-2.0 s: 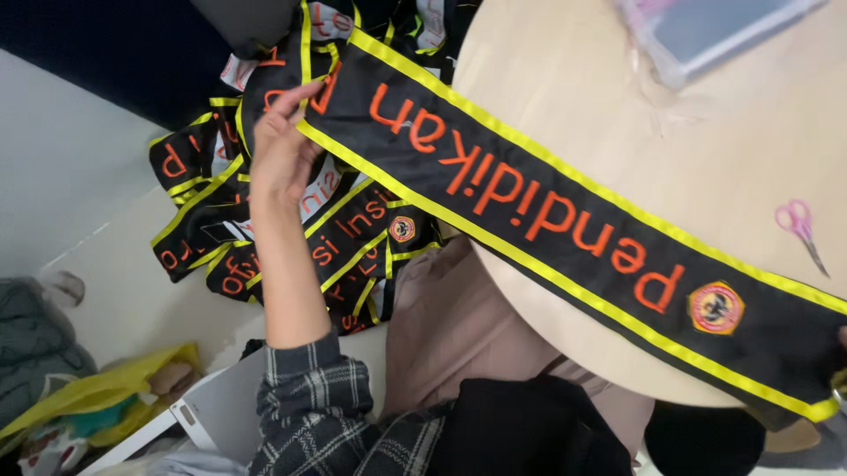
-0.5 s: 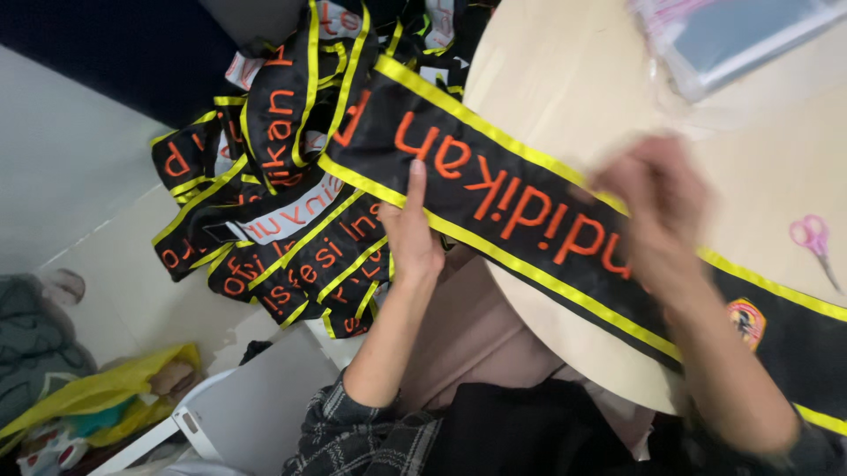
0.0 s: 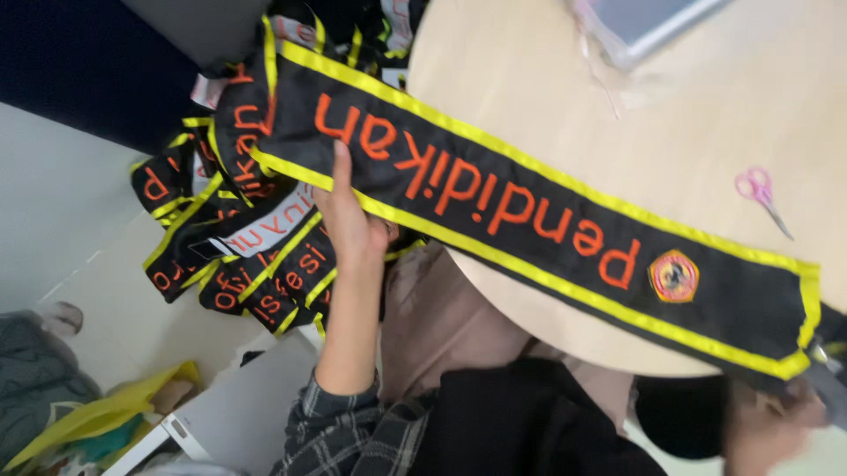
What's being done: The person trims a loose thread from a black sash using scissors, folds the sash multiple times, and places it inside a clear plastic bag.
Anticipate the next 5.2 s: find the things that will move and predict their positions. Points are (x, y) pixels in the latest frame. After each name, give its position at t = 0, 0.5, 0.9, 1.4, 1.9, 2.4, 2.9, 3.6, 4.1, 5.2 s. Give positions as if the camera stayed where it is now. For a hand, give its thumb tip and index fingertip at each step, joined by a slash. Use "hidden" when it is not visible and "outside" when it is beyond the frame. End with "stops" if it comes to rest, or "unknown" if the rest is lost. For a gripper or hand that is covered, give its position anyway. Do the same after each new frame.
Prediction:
black sash with yellow trim: (510, 209) (509, 202) (448, 190) (528, 243) (526, 282) (545, 310) (560, 316) (565, 318) (567, 318) (586, 317)
small pink scissors: (762, 197) (762, 197) (762, 197) (762, 197) (762, 197) (762, 197) (762, 197) (762, 197) (762, 197) (775, 243)
left hand: (339, 147)/(337, 139) (372, 151)/(341, 141) (302, 147)/(271, 141) (574, 212)/(571, 176) (588, 199)/(563, 204) (604, 246)/(617, 234) (658, 231)/(660, 212) (733, 256)/(748, 238) (741, 234)/(750, 224) (762, 227)/(763, 230)
right hand: (786, 405)/(812, 400) (626, 299)/(639, 273) (699, 286)/(745, 269) (740, 287)/(744, 270) (779, 310)/(774, 290) (767, 296)/(770, 282) (736, 264)/(823, 248) (743, 249)/(771, 242) (803, 221)/(816, 207) (812, 250)/(820, 245)

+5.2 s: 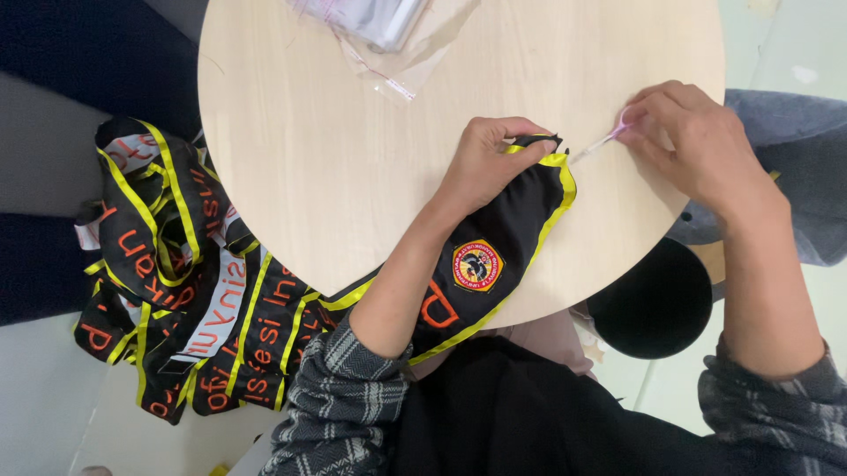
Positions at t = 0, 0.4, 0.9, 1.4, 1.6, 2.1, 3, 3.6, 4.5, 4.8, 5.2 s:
small pink scissors: (609, 136) (603, 142) (617, 172) (589, 194) (589, 193) (587, 196) (583, 202) (580, 199) stops
left hand: (553, 144)/(557, 145) (547, 145)/(552, 147) (556, 154)/(560, 157) (561, 179)/(570, 178) (560, 182)/(569, 181) (558, 184)/(567, 185) (556, 189)/(563, 193) stops
right hand: (625, 135)/(629, 127) (616, 166)/(615, 144) (596, 197)/(624, 179) (588, 233)/(639, 210) (588, 234)/(638, 209) (590, 233)/(649, 212) (584, 241)/(637, 216) (586, 242)/(637, 212) (583, 243)/(633, 217) (582, 237)/(634, 219) (583, 234)/(631, 219)

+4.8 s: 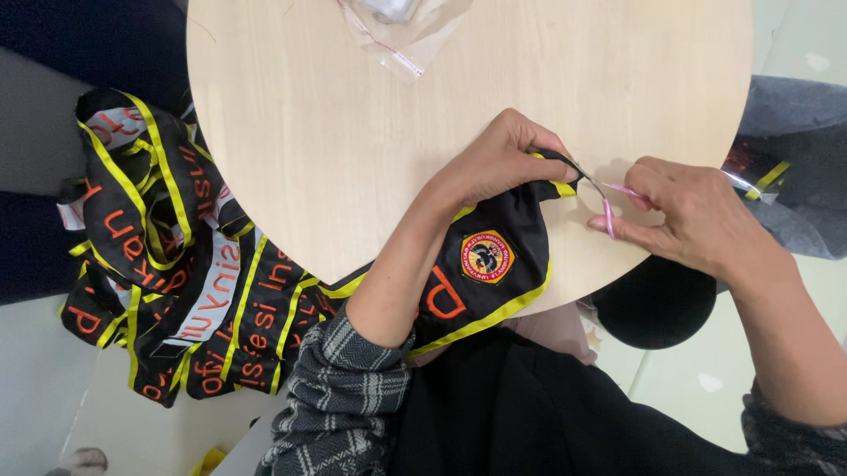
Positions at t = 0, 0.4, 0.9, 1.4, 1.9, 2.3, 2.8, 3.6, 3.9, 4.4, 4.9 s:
black sash with yellow trim: (453, 291) (451, 289) (451, 289) (457, 287) (456, 289) (449, 286) (449, 290) (450, 290) (444, 285) (531, 243) (483, 182)
small pink scissors: (601, 189) (600, 188) (631, 150) (649, 127) (654, 140) (696, 174) stops
left hand: (574, 175)/(582, 179) (572, 174)/(579, 177) (572, 152)/(578, 156) (582, 125)/(583, 115) (563, 116)/(560, 108) (510, 92)/(509, 97) (521, 87)/(520, 88) (556, 107)/(557, 109) (568, 120)/(570, 102) (474, 289)/(481, 235) (321, 231)/(305, 193)
right hand: (597, 227)/(653, 209) (598, 224)/(650, 209) (625, 188)/(660, 176) (634, 155)/(644, 159) (615, 136)/(613, 130) (539, 245)/(519, 223) (547, 211)/(547, 186) (573, 132)/(590, 126) (583, 126)/(599, 123) outside outside

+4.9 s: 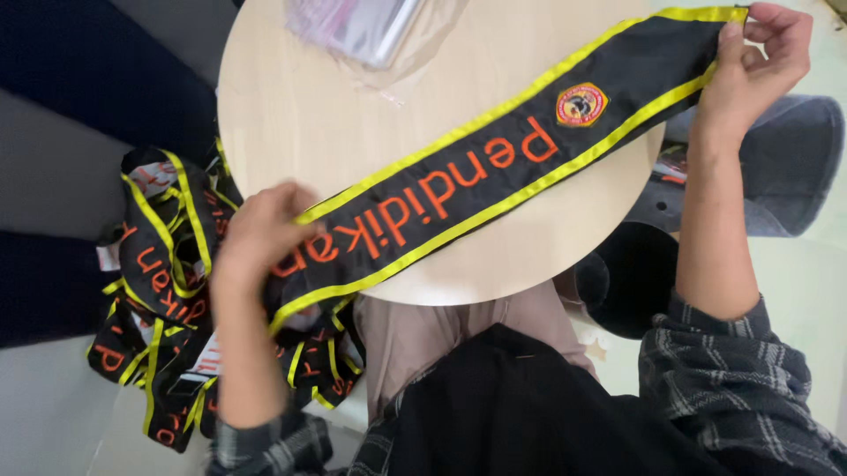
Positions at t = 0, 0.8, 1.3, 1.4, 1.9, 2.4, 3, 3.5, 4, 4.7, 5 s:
black sash with yellow trim: (457, 178) (421, 217) (442, 160) (428, 201) (393, 201) (397, 175) (372, 170) (407, 179) (496, 149) (509, 158) (509, 174)
left hand: (329, 232)/(315, 202) (569, 107)/(587, 65) (72, 209)/(65, 167) (98, 218)/(103, 187) (165, 221)/(184, 202) (140, 235)/(151, 212) (140, 254)/(137, 235) (180, 251)/(155, 243) (442, 139)/(435, 107) (387, 219)/(402, 177) (412, 275)/(405, 227)
right hand: (734, 27)/(750, 20) (505, 200)/(503, 191) (571, 151)/(580, 120) (556, 163)/(566, 128) (424, 107)/(419, 64) (592, 114)/(572, 83) (616, 62)/(602, 22) (685, 135)/(655, 102) (421, 199)/(440, 122) (505, 166)/(507, 159) (507, 206)/(516, 180)

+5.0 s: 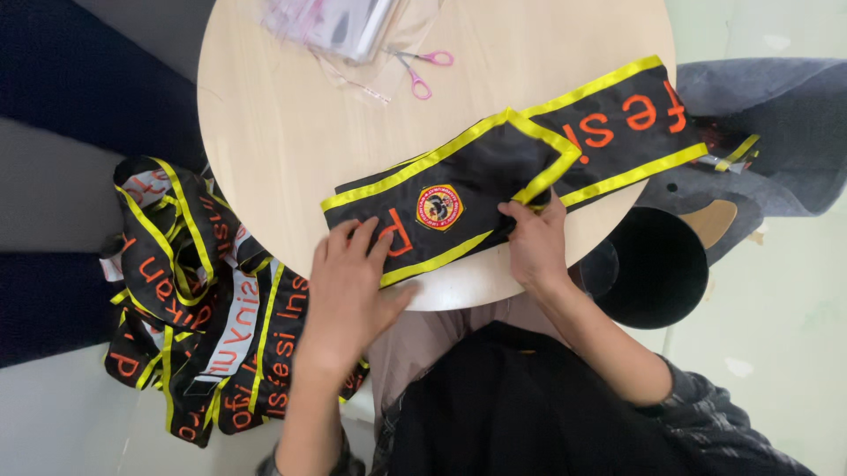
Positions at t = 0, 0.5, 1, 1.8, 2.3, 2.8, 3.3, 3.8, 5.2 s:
black sash with yellow trim: (500, 172) (513, 177) (498, 166) (491, 153) (467, 186) (469, 176) (485, 170) (493, 167) (514, 163)
left hand: (404, 284)/(393, 234) (493, 141)/(494, 129) (429, 56)/(429, 63) (422, 77)/(423, 87) (336, 66)/(319, 60) (222, 136)/(200, 102) (468, 160)/(454, 125) (466, 162)/(453, 127) (471, 162)/(466, 124)
right hand: (501, 204)/(509, 176) (484, 208)/(478, 203) (480, 209)/(475, 196) (514, 195)/(481, 172) (506, 194)/(485, 166) (497, 187)/(471, 165) (526, 75)/(507, 63) (576, 57)/(576, 60) (653, 33)/(638, 25)

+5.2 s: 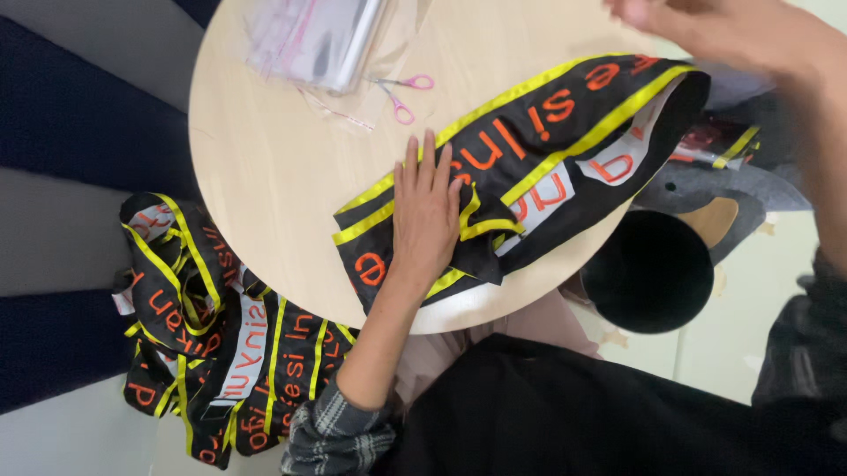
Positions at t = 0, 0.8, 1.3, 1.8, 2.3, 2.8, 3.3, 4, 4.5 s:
black sash with yellow trim: (500, 178) (507, 196) (516, 198) (513, 197) (511, 193) (515, 189) (406, 218) (377, 241) (483, 190)
left hand: (457, 180)/(449, 143) (499, 276)/(479, 229) (405, 189)/(411, 197) (487, 283)/(431, 220) (476, 250)/(450, 177) (524, 255)/(477, 227) (90, 267)/(78, 289) (88, 338)/(88, 336) (446, 204)/(463, 163)
right hand: (628, 41)/(614, 31) (684, 182)/(636, 144) (685, 180)/(643, 137) (560, 211)/(573, 196) (479, 243)/(489, 210) (484, 241)/(483, 235) (605, 158)/(579, 141) (590, 183)/(552, 179) (482, 277)/(503, 162)

